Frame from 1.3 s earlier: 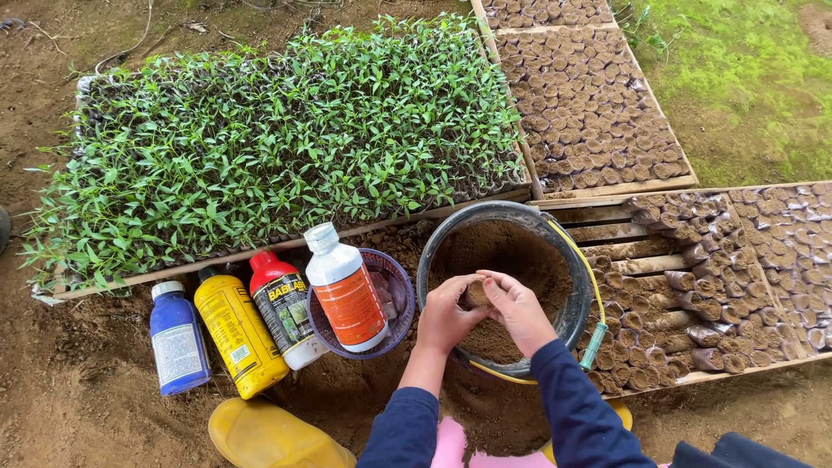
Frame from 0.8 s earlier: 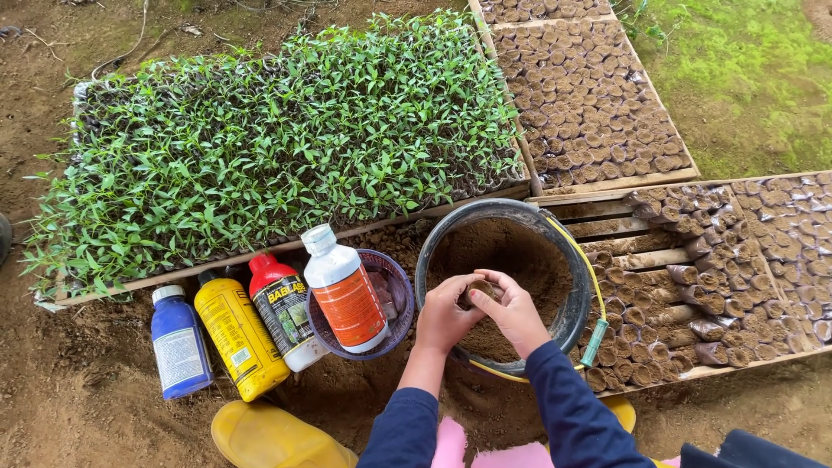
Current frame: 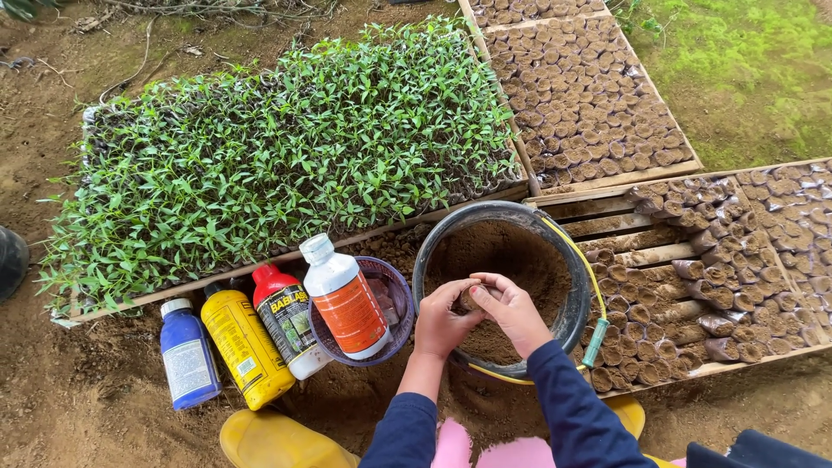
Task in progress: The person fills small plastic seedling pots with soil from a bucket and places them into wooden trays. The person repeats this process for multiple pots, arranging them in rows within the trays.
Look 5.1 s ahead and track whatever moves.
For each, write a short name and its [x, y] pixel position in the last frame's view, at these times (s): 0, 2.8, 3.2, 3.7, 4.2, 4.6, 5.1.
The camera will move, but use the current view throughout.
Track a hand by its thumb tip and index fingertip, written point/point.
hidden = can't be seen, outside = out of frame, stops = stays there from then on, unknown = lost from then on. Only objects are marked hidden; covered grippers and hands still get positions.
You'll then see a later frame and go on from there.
soil-filled plastic seedling pot: [471, 298] [631, 252] hidden hidden hidden hidden hidden
white bottle with orange label: [345, 300] [345, 300] [345, 300] [351, 303] [356, 294] [371, 282] [371, 284]
left hand: [484, 303]/[479, 285] [472, 310]/[475, 313] [486, 327]/[489, 321] [366, 346]/[352, 334] [365, 344]/[341, 325] [358, 355]/[348, 329] [349, 326]/[347, 325]
right hand: [473, 289]/[473, 276] [621, 235]/[619, 230] [538, 258]/[549, 269] [437, 323]/[437, 318] [400, 367]/[385, 358] [366, 336]/[358, 334] [371, 341]/[362, 335]

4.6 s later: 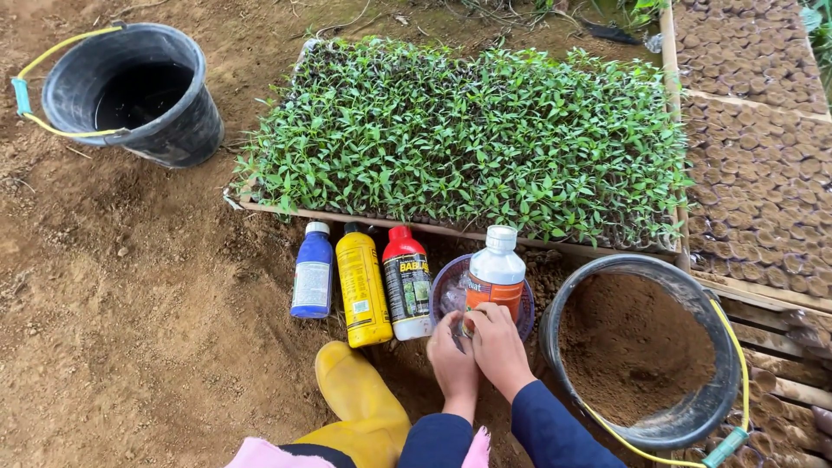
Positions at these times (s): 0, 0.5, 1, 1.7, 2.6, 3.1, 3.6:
small empty clear plastic seedling bag: hidden hidden [454, 302] [452, 298] [614, 328] [643, 333] [637, 341]
left hand: [458, 342]/[458, 314] [450, 312]/[448, 310] [448, 320]/[449, 298] [440, 306]/[441, 306] [618, 332]/[616, 334] [597, 344]/[624, 342] [628, 332]/[623, 328]
right hand: [476, 329]/[468, 323] [475, 335]/[467, 326] [483, 341]/[472, 329] [488, 334]/[478, 320] [622, 350]/[625, 328] [656, 334]/[652, 328] [652, 340]/[646, 330]

